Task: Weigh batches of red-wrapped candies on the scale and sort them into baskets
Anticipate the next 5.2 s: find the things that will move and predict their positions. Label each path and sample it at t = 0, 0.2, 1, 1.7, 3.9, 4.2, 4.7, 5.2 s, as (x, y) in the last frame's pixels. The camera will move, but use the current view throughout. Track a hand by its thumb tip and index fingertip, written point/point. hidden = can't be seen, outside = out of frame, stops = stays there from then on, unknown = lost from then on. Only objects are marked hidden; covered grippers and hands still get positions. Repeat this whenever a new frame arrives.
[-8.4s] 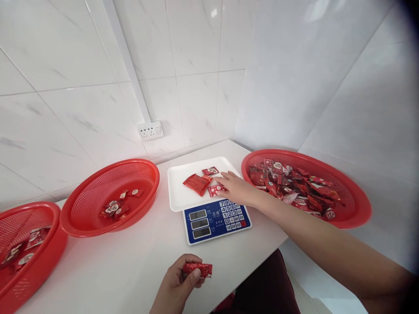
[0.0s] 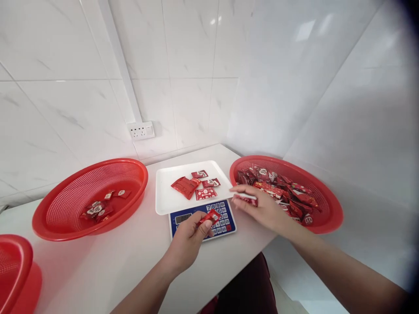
small red candy with gold label: (209, 218) (205, 218) (194, 227) (199, 166) (189, 170) (177, 222) (203, 243) (212, 255)
small dark red and white candy: (245, 200) (264, 182) hidden hidden hidden hidden hidden hidden
left hand: (211, 218)/(212, 230) (205, 219)/(206, 232) (200, 226)/(198, 235) (174, 253)/(178, 260) unknown
right hand: (234, 199)/(229, 192) (256, 182)/(253, 173) (199, 221)/(198, 230) (201, 163)/(200, 166) (194, 166)/(192, 173) (186, 209)/(184, 219) (208, 240)/(211, 257) (215, 251)/(220, 268)

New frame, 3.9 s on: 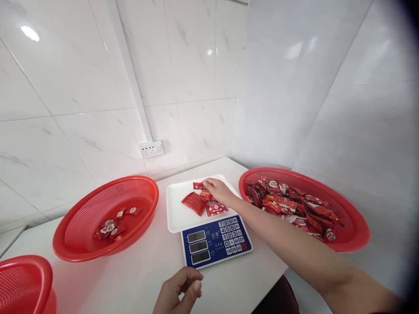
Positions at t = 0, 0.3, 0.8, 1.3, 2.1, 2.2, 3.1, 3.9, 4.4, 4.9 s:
small red candy with gold label: (199, 186) (192, 239) (221, 262) (230, 277) (226, 251) (247, 220) hidden hidden hidden hidden
right hand: (204, 181)/(202, 188) (200, 226)/(198, 237) (225, 259)/(230, 279) (233, 271)/(240, 292) (234, 250)/(241, 271) (252, 226)/(258, 241) (219, 212)/(209, 209) (220, 202)/(216, 203) (221, 200)/(218, 199) (213, 191)/(209, 188)

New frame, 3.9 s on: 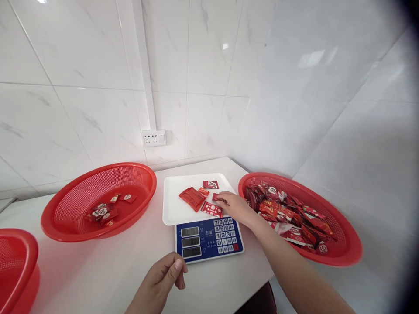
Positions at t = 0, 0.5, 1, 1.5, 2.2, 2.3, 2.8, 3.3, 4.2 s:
left hand: (182, 258)/(185, 278) (183, 259)/(186, 278) (182, 260)/(185, 278) (179, 262)/(182, 280) (183, 263)/(185, 282) (183, 264)/(186, 283) (185, 265)/(187, 284) (191, 264)/(191, 284) (187, 262)/(188, 277)
right hand: (219, 200)/(214, 201) (220, 198)/(216, 197) (213, 189)/(209, 185) (208, 188)/(204, 184) (202, 197)/(192, 196) (201, 198)/(192, 197) (212, 204)/(205, 192) (217, 204)/(214, 195) (215, 208)/(210, 196)

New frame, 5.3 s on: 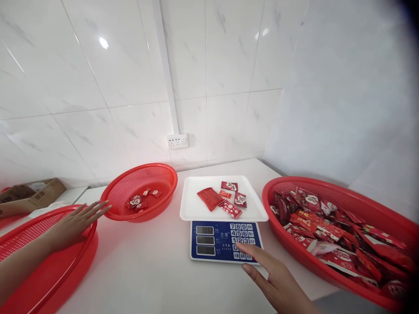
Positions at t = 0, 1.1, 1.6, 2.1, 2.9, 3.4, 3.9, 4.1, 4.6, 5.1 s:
large red snack packet: (209, 198) (209, 198) (209, 198) (212, 201) (204, 203) (197, 206) (191, 226) (171, 209) (163, 205) (157, 202)
red packet with white dots: (230, 208) (230, 208) (230, 208) (227, 208) (212, 194) (204, 199) (197, 211) (178, 198) hidden hidden
dark red packet with white label: (240, 200) (240, 200) (240, 200) (240, 200) (240, 200) (240, 200) (240, 200) (240, 198) (240, 195) (193, 206)
small orange-red candy: (225, 194) (225, 194) (225, 194) (225, 194) (225, 194) (225, 194) (225, 194) (225, 194) (225, 194) (210, 197)
red plastic basket: (139, 192) (59, 212) (40, 217) stops
red plastic basket: (43, 260) (43, 260) (136, 216) (132, 213) stops
left hand: (83, 229)/(108, 213) (96, 203)/(95, 194) (125, 205)/(122, 194) (215, 197)/(217, 188) (197, 209)/(204, 197) (195, 198)/(198, 187) (194, 202)/(198, 201) (174, 190)/(176, 191) (172, 200)/(175, 187) (195, 207)/(193, 210)
right hand: (243, 263)/(234, 245) (244, 262)/(236, 246) (244, 231)/(239, 220) (229, 210)/(230, 204) (214, 197)/(215, 192) (208, 200)/(207, 195) (196, 207)/(195, 208) (212, 199)/(210, 195) (241, 198)/(239, 198) (211, 202)/(208, 201)

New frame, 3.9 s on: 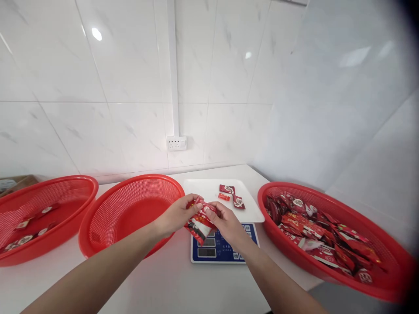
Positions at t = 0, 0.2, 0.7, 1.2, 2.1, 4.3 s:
large red snack packet: (198, 228) (176, 211) (165, 207) (156, 203) stops
red packet with white dots: (205, 212) (184, 199) hidden hidden (172, 212) (172, 212)
dark red packet with white label: (238, 201) (239, 201) (239, 198) (201, 208) (143, 242) (143, 242)
small orange-red candy: (224, 197) (224, 197) (224, 197) (209, 199) (182, 203) hidden
left hand: (205, 203)/(206, 203) (183, 191)/(182, 192) (178, 201)/(178, 189) (203, 208)/(200, 212) (181, 193)/(182, 196) (220, 235)/(219, 218)
right hand: (206, 209)/(202, 209) (218, 201)/(215, 197) (241, 201)/(237, 201) (217, 204)/(213, 203) (213, 192)/(211, 188) (288, 224)/(287, 220)

